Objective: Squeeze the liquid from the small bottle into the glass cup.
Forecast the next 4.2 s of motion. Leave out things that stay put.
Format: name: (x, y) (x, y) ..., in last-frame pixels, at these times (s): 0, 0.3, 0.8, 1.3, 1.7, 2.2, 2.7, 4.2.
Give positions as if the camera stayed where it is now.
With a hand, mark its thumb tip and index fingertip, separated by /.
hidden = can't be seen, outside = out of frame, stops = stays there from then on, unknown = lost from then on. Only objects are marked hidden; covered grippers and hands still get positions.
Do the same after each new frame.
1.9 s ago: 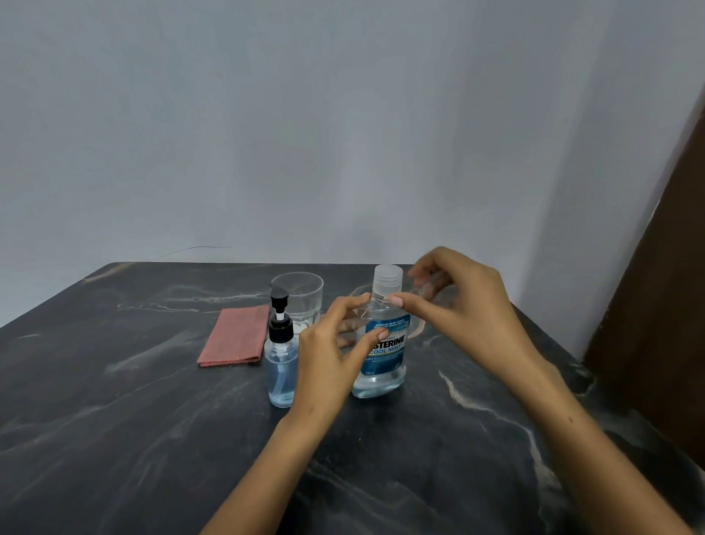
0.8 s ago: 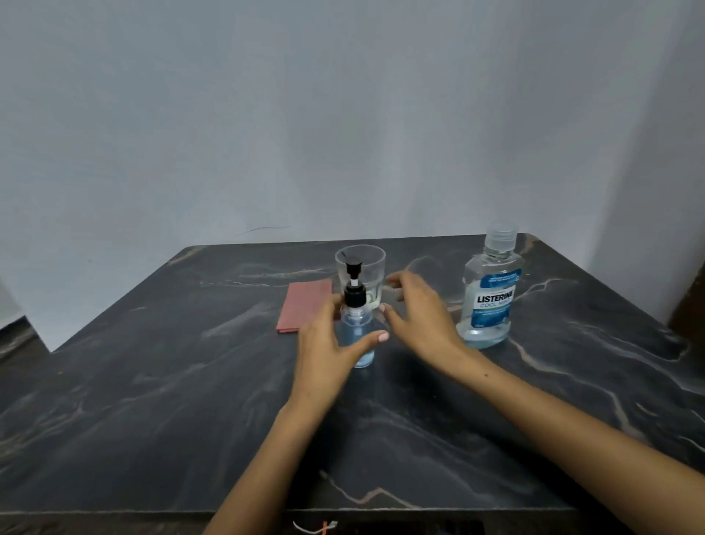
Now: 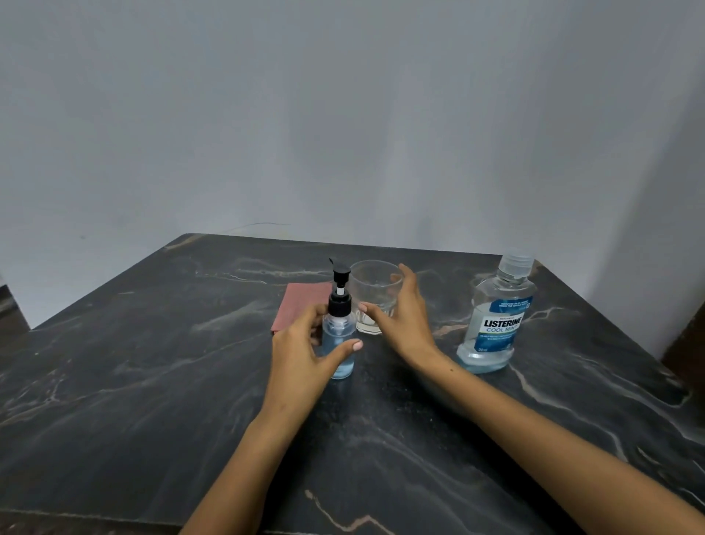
small blue pump bottle: (339, 329) (340, 328) (367, 357) (432, 373) (466, 363) (472, 362) (470, 359) (480, 366)
clear glass cup: (374, 296) (402, 330) (409, 336) (404, 334) (406, 334) (400, 349) stops
left hand: (366, 341)/(347, 311) (365, 342)/(345, 310) (393, 378)/(374, 340) (434, 390)/(412, 336) (424, 361)/(377, 298) (419, 381)/(384, 318) (420, 381)/(385, 315) (421, 375)/(388, 307)
right hand: (359, 304)/(397, 264) (386, 346)/(429, 288) (395, 383)/(433, 321) (422, 405)/(445, 353) (441, 380)/(481, 325) (459, 368)/(492, 279) (439, 367)/(478, 285) (450, 379)/(415, 297)

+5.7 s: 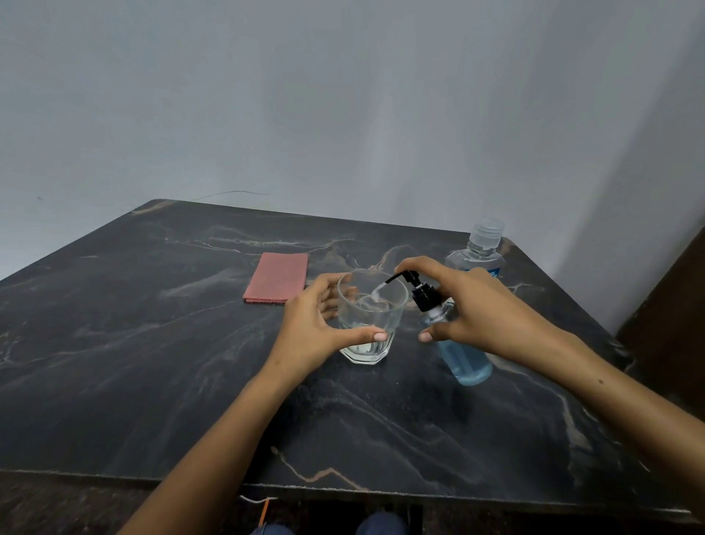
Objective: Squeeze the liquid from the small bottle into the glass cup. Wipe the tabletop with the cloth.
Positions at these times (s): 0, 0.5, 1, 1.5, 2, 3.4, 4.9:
large Listerine mouthwash bottle: (476, 266) (476, 266) (476, 266) (476, 266) (476, 266) (444, 253) (437, 252)
small blue pump bottle: (448, 329) (446, 330) (427, 319) (388, 272) (387, 254) stops
clear glass cup: (370, 315) (370, 315) (367, 314) (339, 272) (342, 260) stops
left hand: (387, 339)/(355, 275) (387, 340)/(356, 275) (382, 337)/(352, 276) (354, 284)/(325, 247) (349, 273)/(329, 235) (341, 297)/(334, 278) (261, 292)/(251, 275)
right hand: (415, 339)/(393, 268) (418, 348)/(412, 256) (399, 333)/(441, 269) (372, 281)/(398, 240) (373, 264)/(399, 239) (413, 280)/(459, 255) (264, 279)/(259, 288)

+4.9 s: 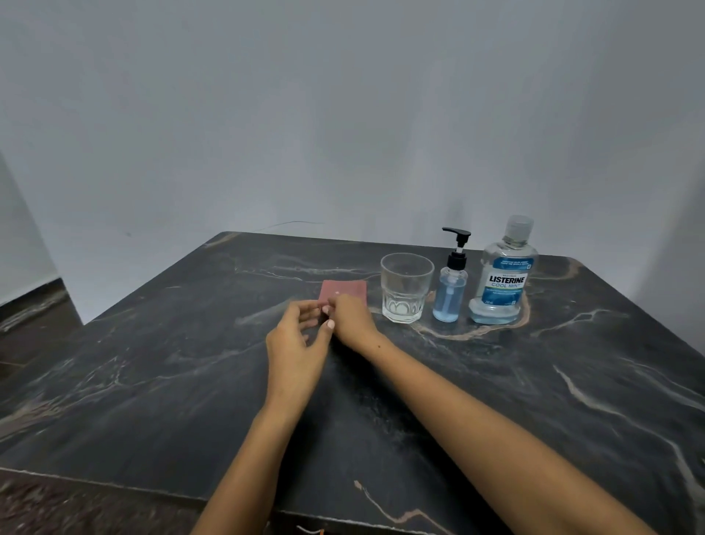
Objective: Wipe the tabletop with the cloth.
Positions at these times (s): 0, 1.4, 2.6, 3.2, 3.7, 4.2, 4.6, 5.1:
folded pink cloth: (343, 296) (506, 370) (507, 377) (417, 368) (385, 369) (326, 352) (345, 424) (516, 484)
left hand: (331, 321)/(322, 305) (376, 402)/(369, 363) (378, 403)/(372, 363) (347, 400)/(346, 358) (334, 399)/(331, 360) (332, 399)/(321, 354) (332, 400)/(321, 359) (381, 408)/(370, 365)
right hand: (328, 307)/(323, 316) (479, 378)/(478, 346) (492, 390)/(483, 360) (426, 386)/(410, 355) (401, 393)/(381, 360) (337, 364)/(325, 342) (359, 429)/(327, 406) (535, 476)/(498, 465)

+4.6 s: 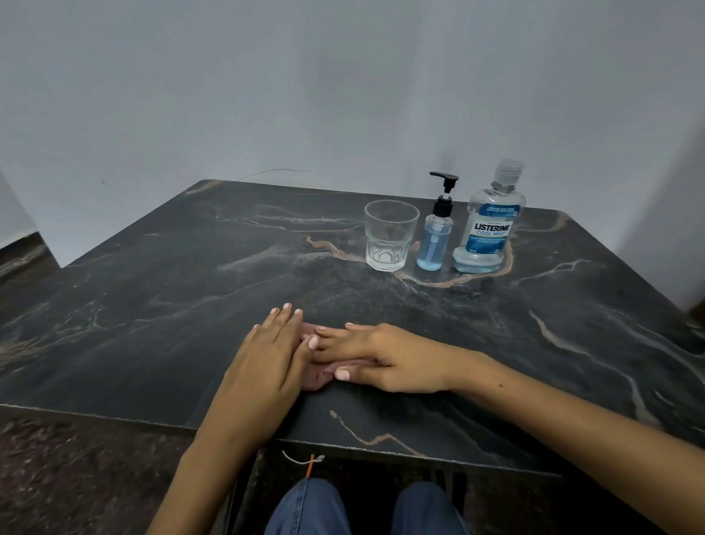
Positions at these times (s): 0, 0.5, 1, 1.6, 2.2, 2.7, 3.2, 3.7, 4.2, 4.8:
clear glass cup: (390, 235) (390, 235) (390, 235) (390, 235) (390, 235) (390, 235) (390, 235) (390, 235) (390, 235) (370, 226)
folded pink cloth: (319, 359) (466, 406) (575, 310) (496, 304) (393, 291) (358, 288) (327, 317) (435, 398) (506, 337) (482, 280)
left hand: (311, 340)/(302, 303) (358, 347)/(351, 309) (360, 351)/(352, 311) (360, 352)/(352, 307) (363, 344)/(353, 305) (350, 343)/(332, 299) (318, 330)/(291, 292) (371, 342)/(347, 302) (385, 347)/(360, 303) (375, 246)/(339, 215)
right hand: (337, 367)/(307, 346) (501, 406)/(467, 398) (580, 290)/(562, 285) (477, 306)/(480, 292) (370, 295)/(374, 280) (340, 300)/(338, 279) (307, 347)/(284, 335) (456, 416)/(420, 404) (519, 347)/(496, 332) (497, 252)/(475, 246)

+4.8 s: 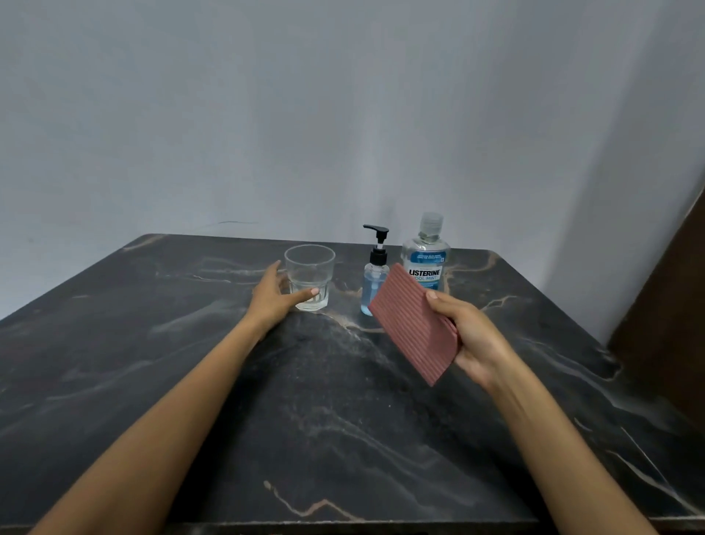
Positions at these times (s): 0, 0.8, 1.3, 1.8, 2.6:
clear glass cup: (310, 277) (328, 279) stops
folded pink cloth: (414, 323) (320, 321) (245, 319) (256, 314) (271, 304)
left hand: (317, 294)/(283, 266) (252, 273)/(241, 268) (243, 328)/(245, 301) (269, 339)/(247, 317) (263, 327)/(260, 294)
right hand: (424, 296)/(406, 292) (326, 290)/(311, 291) (250, 286)/(253, 299) (270, 336)/(264, 310) (268, 322)/(275, 296)

